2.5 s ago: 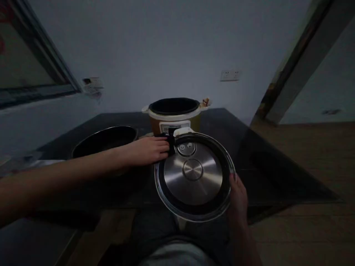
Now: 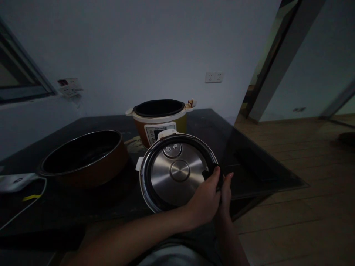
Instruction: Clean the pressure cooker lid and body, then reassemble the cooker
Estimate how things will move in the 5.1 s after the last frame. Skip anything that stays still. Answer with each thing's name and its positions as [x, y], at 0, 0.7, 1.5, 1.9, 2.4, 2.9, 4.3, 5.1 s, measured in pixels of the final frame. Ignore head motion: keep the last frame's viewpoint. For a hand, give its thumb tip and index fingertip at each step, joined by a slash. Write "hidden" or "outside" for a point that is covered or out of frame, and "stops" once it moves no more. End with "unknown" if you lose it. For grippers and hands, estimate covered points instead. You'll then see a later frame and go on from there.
black cleaning cloth: [214, 180] [203, 155] [193, 208] [157, 202] [147, 164] [149, 157] [159, 137] [176, 139]
left hand: [221, 192]/[221, 167] [207, 158]/[203, 142] [193, 243]/[207, 217] [150, 229]/[166, 212] [134, 177]/[149, 169] [145, 171]/[156, 158] [156, 134]/[162, 129] [169, 142]/[180, 137]
right hand: [230, 172]/[213, 168] [227, 171]/[212, 165] [213, 170]/[210, 164] stops

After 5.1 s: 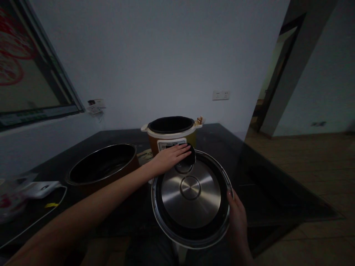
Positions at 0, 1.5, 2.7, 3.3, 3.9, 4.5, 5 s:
black cleaning cloth: [186, 155] [213, 170] [176, 163] [170, 153] [184, 148] [203, 158] [214, 170]
left hand: [179, 158]/[190, 153] [210, 183]/[221, 181] [170, 173]/[180, 166] [164, 167]/[177, 154] [189, 164]/[195, 149] [208, 179]/[214, 159] [220, 193]/[224, 169]

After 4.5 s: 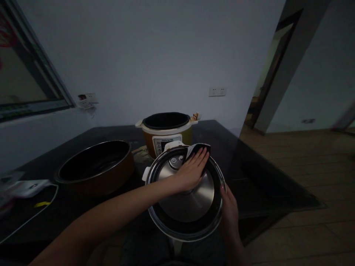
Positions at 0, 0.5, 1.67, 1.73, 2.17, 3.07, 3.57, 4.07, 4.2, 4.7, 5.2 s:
black cleaning cloth: [199, 154] [209, 165] [212, 175] [201, 158] [207, 163] [206, 225] [167, 219] [155, 162] [158, 158] [147, 183] [126, 208]
left hand: [203, 174]/[209, 154] [214, 187]/[219, 164] [204, 176]/[214, 161] [198, 164]/[207, 151] [207, 182]/[213, 162] [203, 260]/[216, 233] [155, 231]/[173, 232] [147, 169]/[158, 169] [150, 162]/[161, 162] [133, 193]/[150, 190] [135, 185]/[144, 188]
right hand: [220, 183]/[217, 177] [223, 182]/[217, 176] [231, 184]/[217, 179] [232, 184]/[216, 179] [231, 183]/[217, 177] [219, 183]/[216, 180] stops

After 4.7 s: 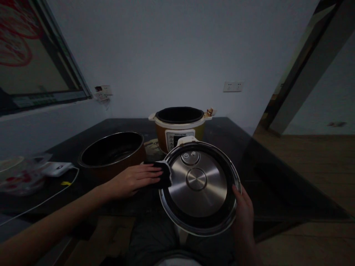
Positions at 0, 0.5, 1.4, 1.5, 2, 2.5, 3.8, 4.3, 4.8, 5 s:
pressure cooker lid: [198, 185] [198, 185] [197, 185] [198, 183] [214, 161] [218, 213] [212, 225] [208, 215] [202, 181] [199, 173]
black cleaning cloth: [159, 175] [139, 196] [146, 198] [145, 200] [142, 201] [135, 219] hidden [140, 232] [149, 200] [149, 195]
left hand: [146, 183]/[162, 182] [149, 176]/[155, 180] [165, 176]/[166, 173] [164, 176]/[164, 172] [159, 186]/[168, 163] [158, 193]/[168, 171] [152, 243]/[161, 236] [155, 210]/[170, 210] [168, 175]/[171, 163] [168, 174]/[171, 161]
right hand: [232, 183]/[231, 179] [232, 184]/[231, 179] [232, 182]/[231, 177] [234, 179]/[234, 172] [241, 167]/[245, 159] [253, 178]/[252, 172] unknown

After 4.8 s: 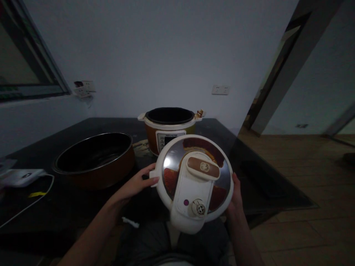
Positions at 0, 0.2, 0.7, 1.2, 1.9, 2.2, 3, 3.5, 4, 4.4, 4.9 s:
pressure cooker lid: [194, 181] [191, 173] [190, 169] [191, 171] [193, 169] [193, 169] [192, 169] [189, 170] stops
black cleaning cloth: [140, 205] [140, 199] [140, 189] [135, 183] [152, 165] [157, 152] [168, 139] [176, 133] [204, 132] [221, 145] [217, 168]
left hand: [160, 177]/[163, 164] [160, 175]/[162, 162] [158, 169]/[161, 156] [137, 170]/[143, 160] [155, 170]/[152, 156] [159, 156]/[157, 145] [170, 144]/[167, 131] [179, 135]/[178, 125] [208, 135]/[211, 129] [228, 162]/[226, 153] [225, 193]/[231, 184]
right hand: [229, 171]/[221, 171] [224, 166]/[216, 165] [225, 159]/[215, 157] [223, 161]/[213, 159] [223, 161]/[216, 159] [223, 161]/[215, 158] [230, 163]/[213, 161] [226, 161]/[214, 160] [227, 162]/[213, 160] [239, 163]/[218, 158] unknown

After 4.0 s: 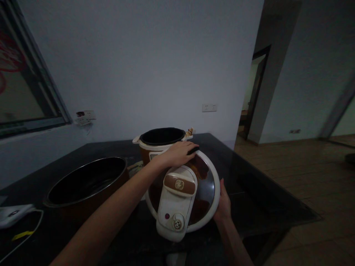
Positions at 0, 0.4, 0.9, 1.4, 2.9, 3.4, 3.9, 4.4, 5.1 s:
black cleaning cloth: [192, 151] [209, 162] [210, 186] [206, 201] [212, 194] [207, 226] [197, 244] [183, 258] [154, 242]
left hand: [196, 154]/[198, 147] [217, 178]/[216, 169] [220, 214]/[225, 203] [209, 227]/[218, 221] [225, 220]/[227, 206] [204, 262]/[211, 251] outside outside [157, 249]/[148, 221]
right hand: [218, 178]/[206, 177] [229, 179]/[209, 175] unknown

